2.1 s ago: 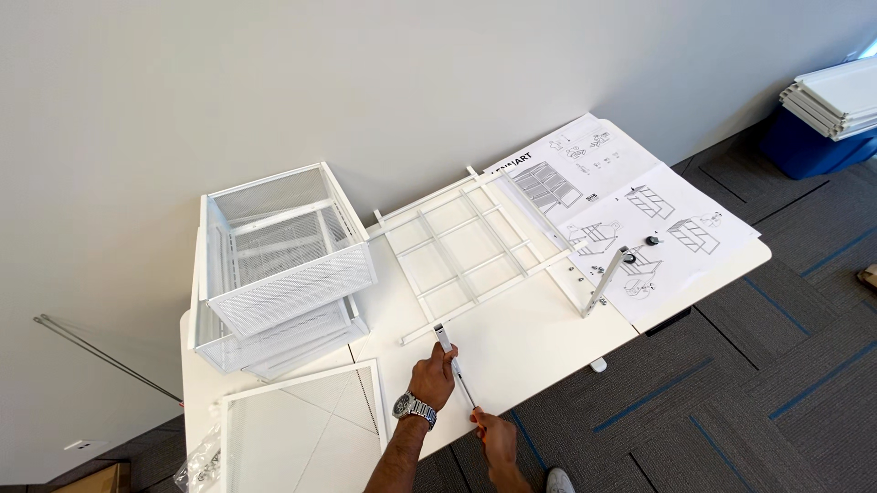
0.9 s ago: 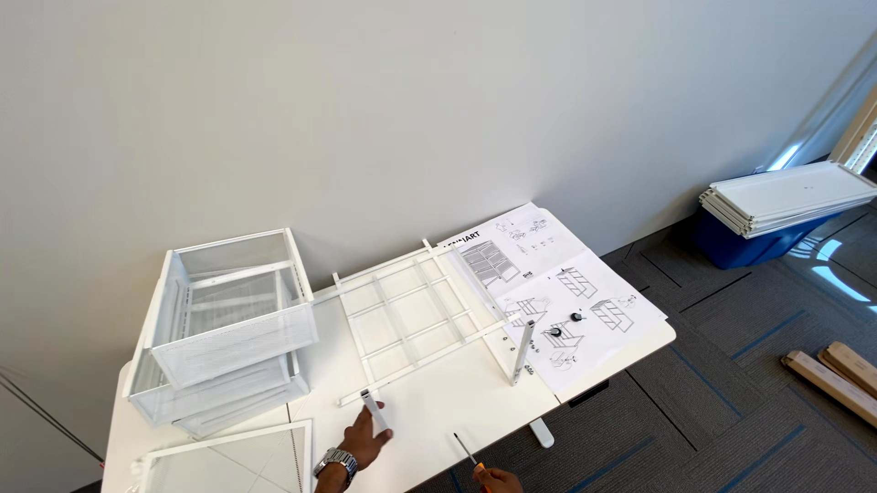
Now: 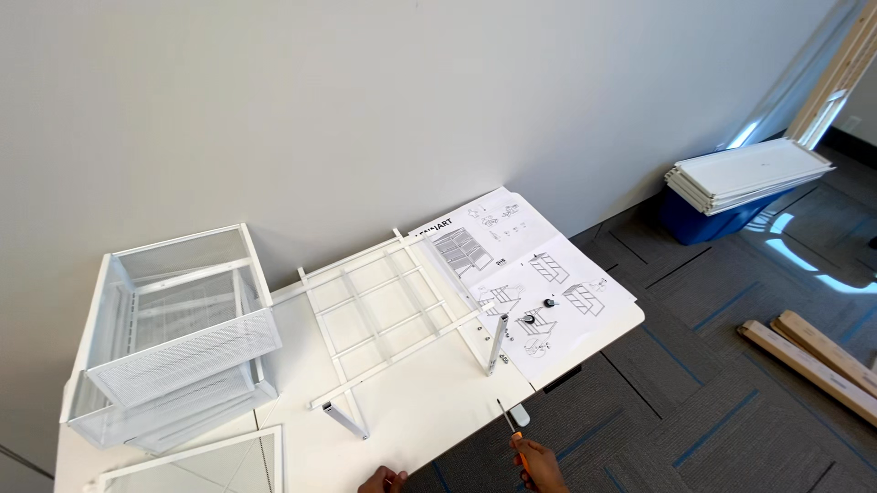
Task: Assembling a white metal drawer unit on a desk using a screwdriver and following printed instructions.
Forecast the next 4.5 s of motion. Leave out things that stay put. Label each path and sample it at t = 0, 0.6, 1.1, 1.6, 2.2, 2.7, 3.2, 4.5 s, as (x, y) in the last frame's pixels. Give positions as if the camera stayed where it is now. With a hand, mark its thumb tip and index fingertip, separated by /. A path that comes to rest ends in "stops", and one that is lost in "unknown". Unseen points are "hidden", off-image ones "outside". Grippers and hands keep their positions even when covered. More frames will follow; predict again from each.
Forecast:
orange-handled screwdriver: (515, 435) (527, 393) (532, 387) (526, 394) (535, 371) (535, 395) (539, 398) (548, 376)
small metal screw: hidden hidden (518, 359) (503, 367) (512, 381) (503, 380) (509, 377) (521, 360)
left hand: (407, 469)/(396, 482) (452, 435)/(446, 447) (454, 449)/(444, 430) (451, 446)/(448, 430) (452, 444)/(449, 430) (459, 445)/(454, 433) stops
right hand: (516, 432)/(508, 445) (527, 395)/(526, 405) (531, 386)/(530, 397) (526, 395)/(524, 401) (537, 373)/(535, 376) (538, 395)/(535, 397) (542, 398)/(538, 400) (551, 376)/(547, 381)

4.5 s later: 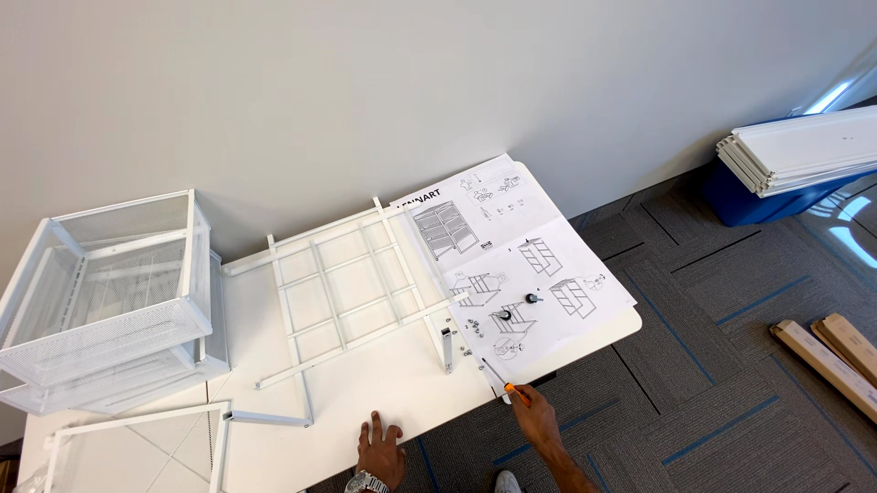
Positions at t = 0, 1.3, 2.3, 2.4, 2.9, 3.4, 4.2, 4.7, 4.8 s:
small metal screw: (481, 366) (487, 366) (479, 379) (475, 380) (478, 383) (478, 381) (478, 382) (477, 379) (472, 378)
left hand: (402, 448)/(401, 433) (404, 448)/(403, 435) (474, 391)/(468, 388) (474, 386)/(471, 380) (472, 384)/(474, 383) (471, 382)/(474, 383) (471, 383)/(475, 382) (446, 391)/(441, 387) (442, 384)/(427, 370)

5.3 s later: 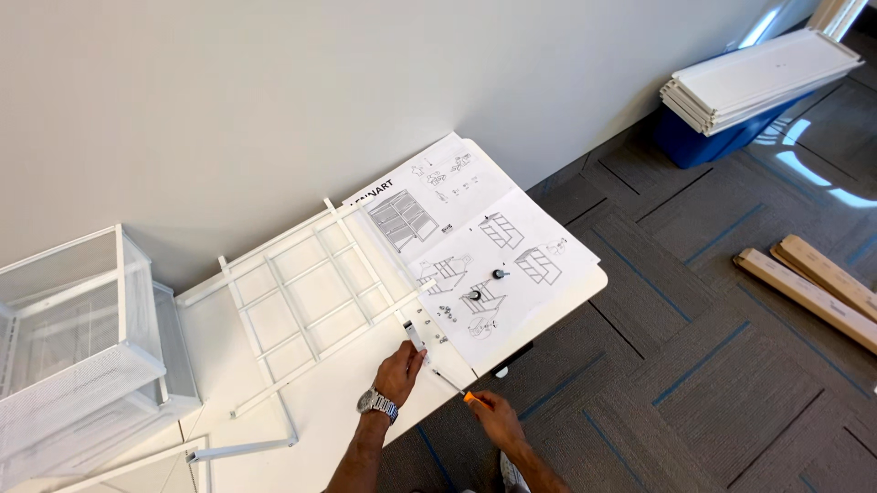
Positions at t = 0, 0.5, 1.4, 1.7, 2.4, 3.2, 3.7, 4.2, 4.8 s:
orange-handled screwdriver: (467, 396) (459, 396) (450, 402) (451, 402) (455, 398) (454, 400) (455, 394) (448, 405) (450, 399)
right hand: (471, 399)/(465, 403) (462, 398)/(455, 401) (456, 396)/(446, 415) (447, 408)/(456, 402) (453, 404)/(459, 402) (457, 402)/(456, 401) (454, 406)/(465, 400) (459, 397)/(444, 412) (454, 400)/(449, 410)

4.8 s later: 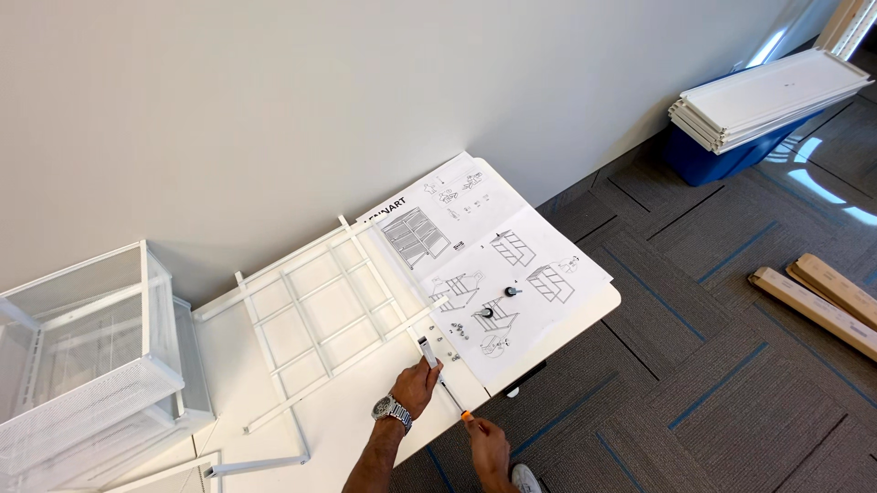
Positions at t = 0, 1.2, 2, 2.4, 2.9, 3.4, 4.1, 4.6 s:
right hand: (469, 414)/(463, 425) (463, 415)/(471, 408) (462, 420)/(471, 415) (467, 416)/(470, 410) (462, 412)/(468, 420) (472, 400)/(467, 417) (462, 408)/(468, 422) (460, 407)/(462, 423)

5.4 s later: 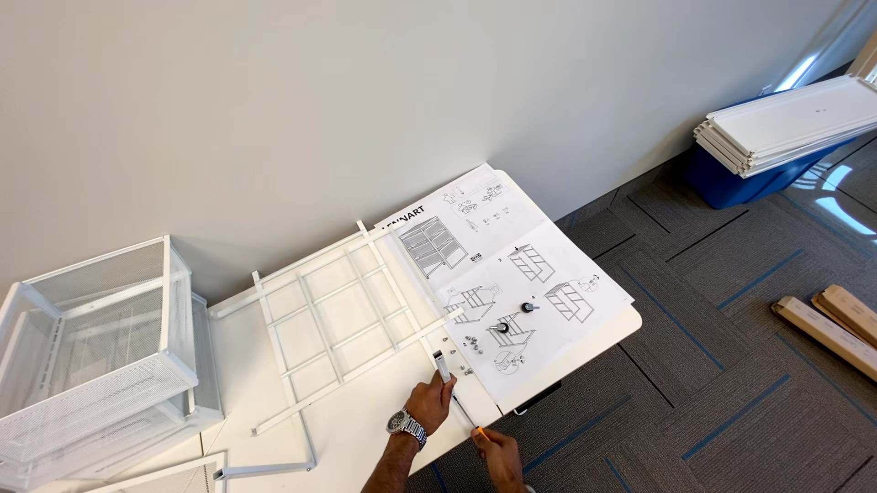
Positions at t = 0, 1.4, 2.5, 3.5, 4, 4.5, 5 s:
orange-handled screwdriver: (477, 430) (469, 435) (480, 429) (473, 432) (504, 400) (519, 353) (511, 351)
left hand: (454, 383)/(447, 369) (455, 383)/(448, 372) (456, 381)/(447, 387) (456, 378)/(447, 385) (453, 379)/(451, 372) (426, 423)/(426, 404) outside
right hand: (474, 427)/(470, 434) (474, 423)/(459, 439) (475, 427)/(482, 425) (477, 422)/(464, 432) (508, 406)/(500, 403) (522, 361)/(519, 346) (515, 361)/(512, 338)

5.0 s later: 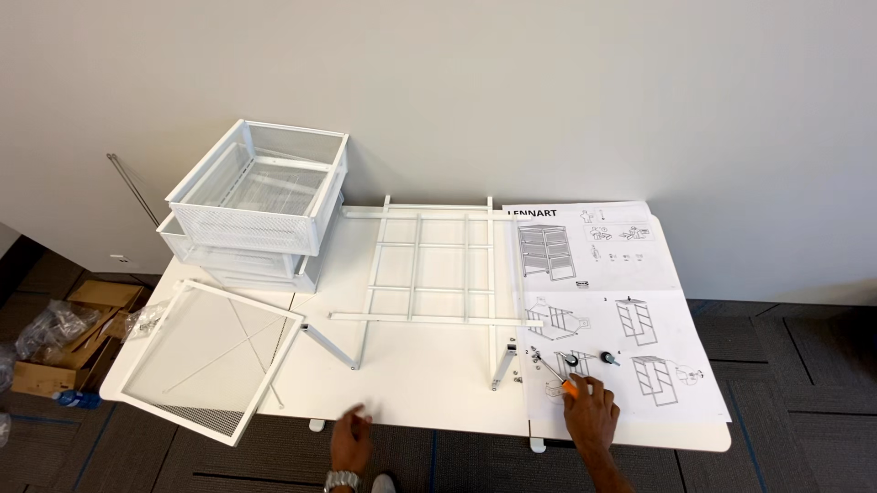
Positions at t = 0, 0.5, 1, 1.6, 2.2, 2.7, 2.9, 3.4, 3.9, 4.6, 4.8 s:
orange-handled screwdriver: (565, 383) (569, 386) (569, 386) (569, 386) (569, 386) (569, 386) (569, 386) (568, 385) (570, 387) (507, 438) (508, 442)
left hand: (364, 414)/(362, 403) (344, 357)/(348, 346) (342, 361)/(350, 358) (344, 367)/(353, 360) (344, 366)/(353, 360) (345, 369)/(350, 355) (342, 387)/(325, 406) (506, 387)/(509, 360) (506, 373)/(505, 367) stops
right hand: (563, 395)/(573, 373) (515, 382)/(525, 352) (493, 372)/(496, 365) (496, 379)/(495, 372) (495, 375)/(495, 369) (496, 379)/(498, 367) (534, 386)/(542, 364) (569, 398)/(580, 382) (571, 400)/(575, 391) (502, 444)/(511, 435) (503, 448)/(512, 439)

